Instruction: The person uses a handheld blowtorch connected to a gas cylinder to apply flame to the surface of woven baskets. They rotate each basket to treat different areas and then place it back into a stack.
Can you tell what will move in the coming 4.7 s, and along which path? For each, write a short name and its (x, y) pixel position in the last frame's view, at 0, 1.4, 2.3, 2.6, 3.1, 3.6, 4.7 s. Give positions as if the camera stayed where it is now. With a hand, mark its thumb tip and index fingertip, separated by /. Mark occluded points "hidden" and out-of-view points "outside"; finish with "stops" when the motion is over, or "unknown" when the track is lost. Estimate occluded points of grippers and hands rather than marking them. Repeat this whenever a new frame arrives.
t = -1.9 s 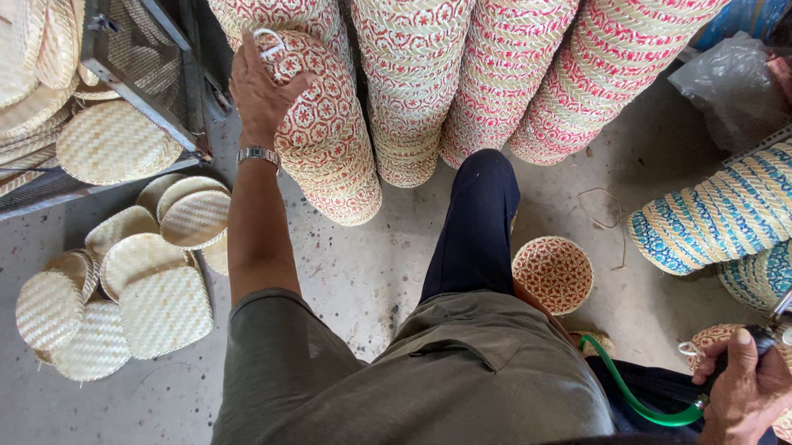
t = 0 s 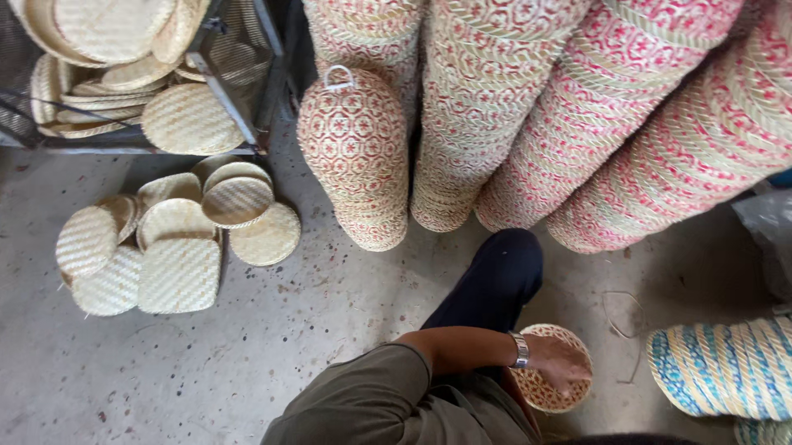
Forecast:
red-patterned woven dome basket: (552, 367) (552, 367) (616, 317) (649, 247) (655, 257) (637, 249) (676, 269)
gas blowtorch with green hose: hidden outside outside outside (711, 439) outside (706, 400)
left hand: (567, 398)/(585, 381) (548, 357)/(572, 325) (562, 316)/(568, 314) (588, 275)/(595, 255) (587, 305)/(606, 281) (574, 272)/(571, 228) (589, 277)/(589, 237)
right hand: (756, 411)/(743, 425) outside outside outside outside outside outside

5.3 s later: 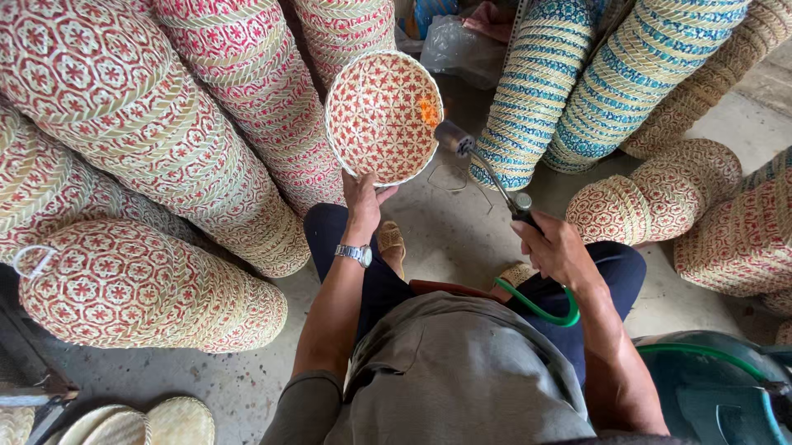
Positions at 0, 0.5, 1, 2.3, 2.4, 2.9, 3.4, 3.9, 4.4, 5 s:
red-patterned woven dome basket: (384, 119) (381, 132) (374, 128) (492, 185) (490, 189) (478, 214) (433, 152) (420, 144) (386, 127) (357, 116)
gas blowtorch with green hose: (502, 189) (511, 160) (514, 156) (575, 119) (564, 122) (531, 135) (480, 170) (467, 168) (470, 192) (478, 211)
left hand: (375, 174)/(354, 154) (343, 165)/(326, 137) (320, 150)/(307, 115) (411, 193)/(389, 167) (412, 174)/(394, 141) (451, 173)/(459, 152) (391, 181)/(396, 174) (388, 189)/(387, 173) (369, 185)/(365, 165) (353, 177)/(339, 162)
right hand: (514, 223)/(522, 240) (528, 195)/(532, 219) (544, 194)/(546, 219) (550, 177)/(569, 179) (545, 185)/(570, 184) (522, 192)/(548, 185) (506, 207)/(516, 212) (484, 210)/(499, 211) (489, 224)/(501, 219) (501, 241)/(512, 245)

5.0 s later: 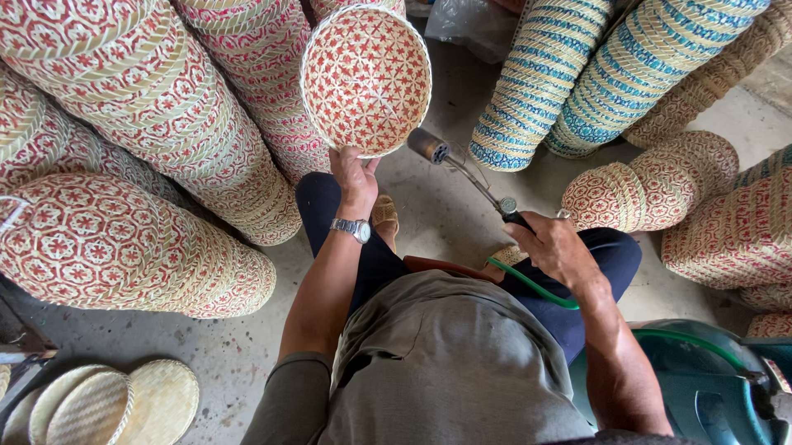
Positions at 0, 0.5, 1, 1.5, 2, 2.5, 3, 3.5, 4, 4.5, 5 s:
red-patterned woven dome basket: (366, 82) (394, 90) (378, 82) (407, 107) (414, 102) (403, 105) (432, 116) (394, 129) (395, 118) (386, 116) (376, 108)
gas blowtorch with green hose: (488, 193) (471, 161) (512, 170) (527, 145) (539, 160) (548, 163) (513, 154) (534, 181) (522, 173) (531, 162) (501, 177)
left hand: (357, 148)/(343, 131) (380, 159)/(359, 134) (357, 145)/(343, 124) (365, 140)/(361, 126) (360, 110)/(366, 116) (351, 79)/(350, 71) (378, 99)/(372, 119) (385, 79)/(390, 57) (397, 93)/(386, 63) (330, 92)/(336, 78) (322, 106)/(324, 91)
right hand: (509, 226)/(520, 231) (481, 196)/(498, 199) (527, 210)/(535, 232) (536, 185)/(543, 213) (551, 198)/(558, 229) (567, 199)/(565, 230) (521, 193)/(528, 218) (560, 217)/(560, 244) (546, 203)/(549, 230) (549, 191)/(554, 221) (529, 218)/(533, 241)

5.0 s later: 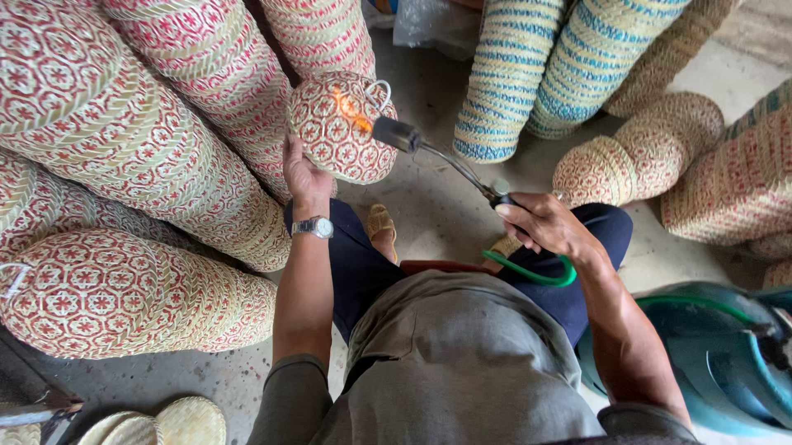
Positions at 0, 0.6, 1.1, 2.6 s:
red-patterned woven dome basket: (343, 127) (333, 115) (367, 122) (54, 292)
gas blowtorch with green hose: (470, 177) (505, 166) (507, 125) (538, 128)
left hand: (290, 135)/(290, 120) (262, 130)/(276, 114) (307, 123)/(313, 115) (5, 339)/outside
right hand: (502, 212)/(512, 234) (532, 194)/(544, 221) (538, 162)/(547, 188) (555, 165)/(558, 187)

